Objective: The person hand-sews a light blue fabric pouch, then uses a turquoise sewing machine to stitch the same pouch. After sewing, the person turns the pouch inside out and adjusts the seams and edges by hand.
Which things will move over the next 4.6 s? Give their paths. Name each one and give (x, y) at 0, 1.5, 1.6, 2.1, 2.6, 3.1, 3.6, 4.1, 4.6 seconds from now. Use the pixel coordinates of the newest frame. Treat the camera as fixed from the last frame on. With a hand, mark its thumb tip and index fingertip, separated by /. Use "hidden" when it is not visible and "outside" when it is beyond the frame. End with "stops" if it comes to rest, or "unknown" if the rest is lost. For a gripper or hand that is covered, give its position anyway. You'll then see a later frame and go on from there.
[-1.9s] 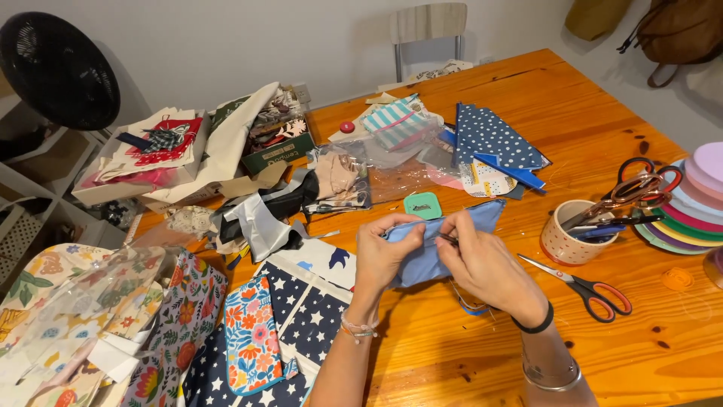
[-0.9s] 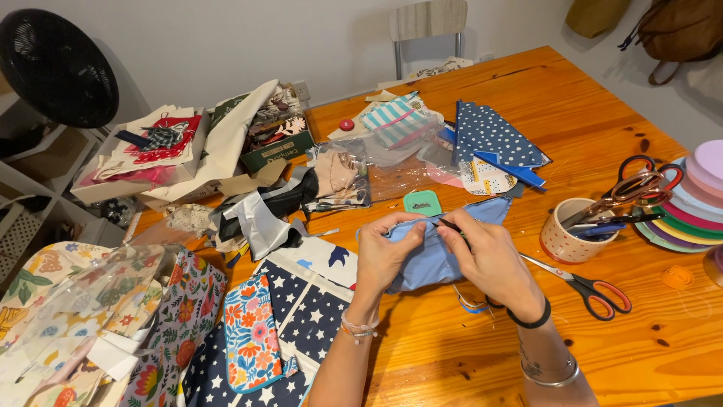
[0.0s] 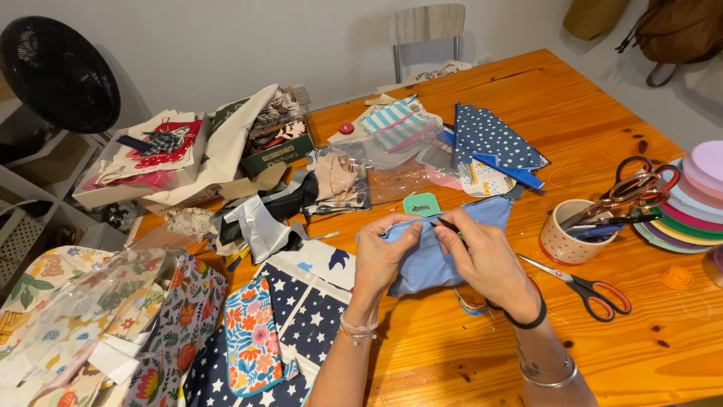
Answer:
small black and green thread snips: (451, 227) (452, 228) (452, 228) (450, 228) (449, 227) (448, 226) (449, 227) (445, 226) (435, 221)

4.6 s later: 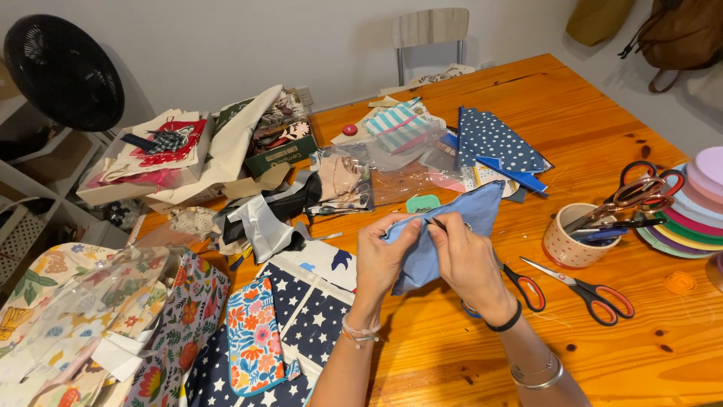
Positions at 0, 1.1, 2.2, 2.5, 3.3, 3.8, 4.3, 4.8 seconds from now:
small black and green thread snips: (438, 224) (440, 225) (451, 228) (451, 229) (458, 228) (462, 228) (450, 232) (455, 234)
right hand: (432, 227)/(436, 232) (434, 229)/(437, 232) (439, 229)/(439, 233) (441, 227)/(441, 235) (439, 226)/(442, 228) (446, 219)/(448, 221) (438, 230)/(439, 240) (442, 227)/(441, 244)

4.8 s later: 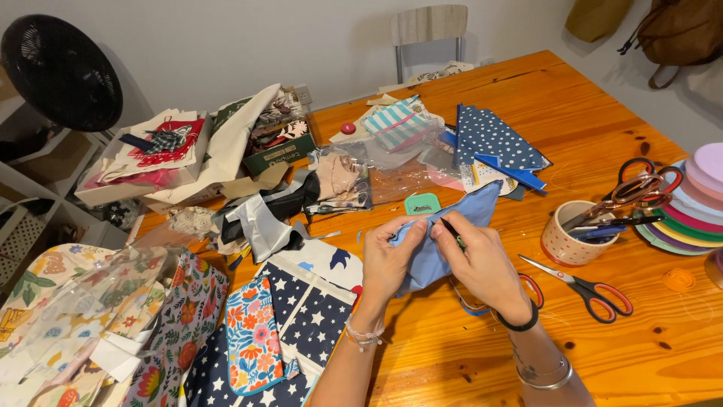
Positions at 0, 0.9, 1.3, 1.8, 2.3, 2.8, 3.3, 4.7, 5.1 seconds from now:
light blue fabric pouch: (430, 246) (431, 251) (434, 252) (435, 258) (433, 261) (430, 262) (408, 247) hidden hidden
small black and green thread snips: (453, 232) (454, 230) (462, 232) (481, 227) (461, 236) (458, 236) (472, 259) hidden hidden
left hand: (428, 222)/(433, 219) (426, 217)/(429, 218) (436, 234)/(430, 224) (429, 231)/(424, 222) (431, 237)/(427, 226) (435, 237)/(429, 227) (394, 219)/(375, 196) unknown
right hand: (440, 226)/(439, 242) (440, 230)/(438, 240) (442, 231)/(441, 227) (457, 226)/(459, 221) (443, 233)/(438, 231) (442, 233)/(438, 231) (453, 281)/(447, 268) unknown

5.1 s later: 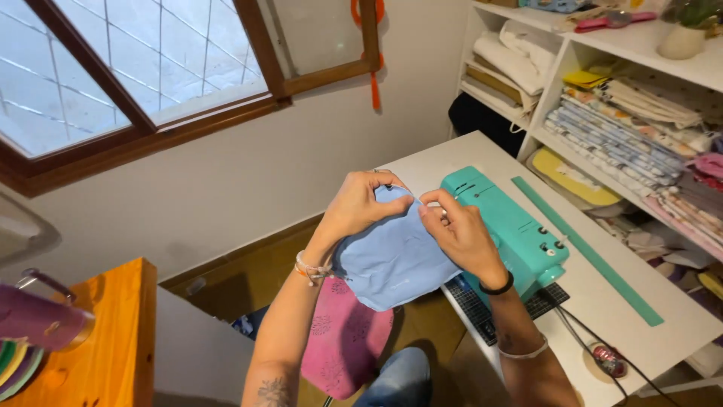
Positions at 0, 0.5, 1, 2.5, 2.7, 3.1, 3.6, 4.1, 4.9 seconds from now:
light blue fabric pouch: (392, 253) (438, 189) (439, 164) (432, 234) (432, 225) (437, 219) (435, 217) stops
left hand: (412, 203)/(409, 199) (469, 148)/(471, 145) (474, 145)/(477, 137) (463, 225)/(476, 212) (446, 229)/(455, 227) (454, 233)/(465, 232) (450, 232)/(463, 233) (449, 233)/(457, 231) (448, 234)/(456, 229)
right hand: (428, 213)/(419, 209) (481, 163)/(476, 166) (480, 155)/(477, 156) (470, 242)/(467, 249) (469, 242)/(467, 248) (500, 249)/(490, 256) (494, 240)/(487, 245) (488, 231)/(484, 236) (490, 249)/(483, 257)

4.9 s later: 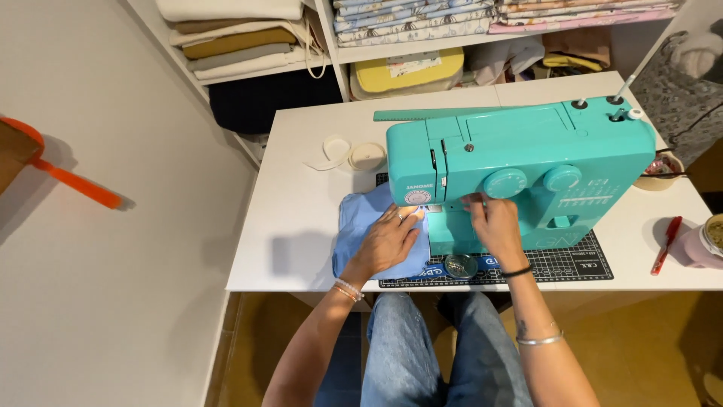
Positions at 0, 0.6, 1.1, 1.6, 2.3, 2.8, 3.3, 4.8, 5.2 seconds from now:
right hand: (467, 197)/(468, 212) (453, 195)/(454, 204) (456, 197)/(461, 211) (648, 103)/(650, 164) (665, 165)/(680, 139) (559, 229)/(561, 218) (555, 226)/(554, 218) (426, 250)/(432, 221) (425, 245)/(432, 219)

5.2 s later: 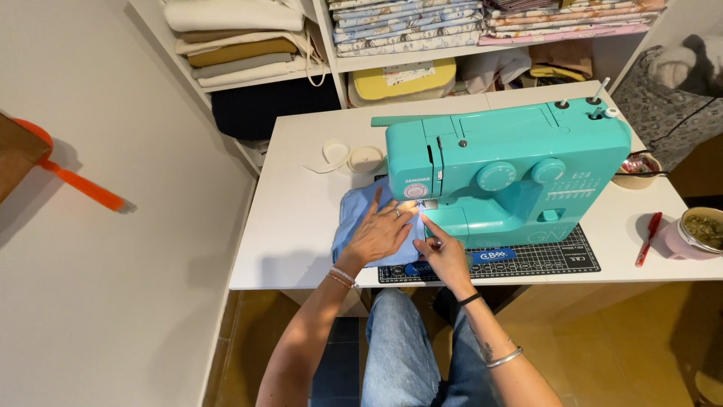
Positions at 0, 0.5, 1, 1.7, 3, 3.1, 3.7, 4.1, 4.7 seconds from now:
light blue fabric pouch: (376, 225) (375, 221) (376, 219) (372, 216) (369, 211) (369, 212) (374, 212) (371, 208) (333, 201)
left hand: (412, 226)/(414, 216) (416, 228)/(415, 215) (415, 228)/(414, 214) (410, 223)/(408, 209) (408, 217)/(409, 200) (408, 218)/(410, 201) (427, 242)/(417, 201) (402, 241)/(412, 210) (355, 218)/(366, 199)
right hand: (417, 242)/(423, 217) (419, 240)/(422, 219) (537, 224)/(537, 213) (536, 228)/(539, 213) (586, 202)/(580, 204) (631, 165)/(629, 159) (613, 149)/(616, 121) (446, 191)/(439, 179) (394, 246)/(397, 248)

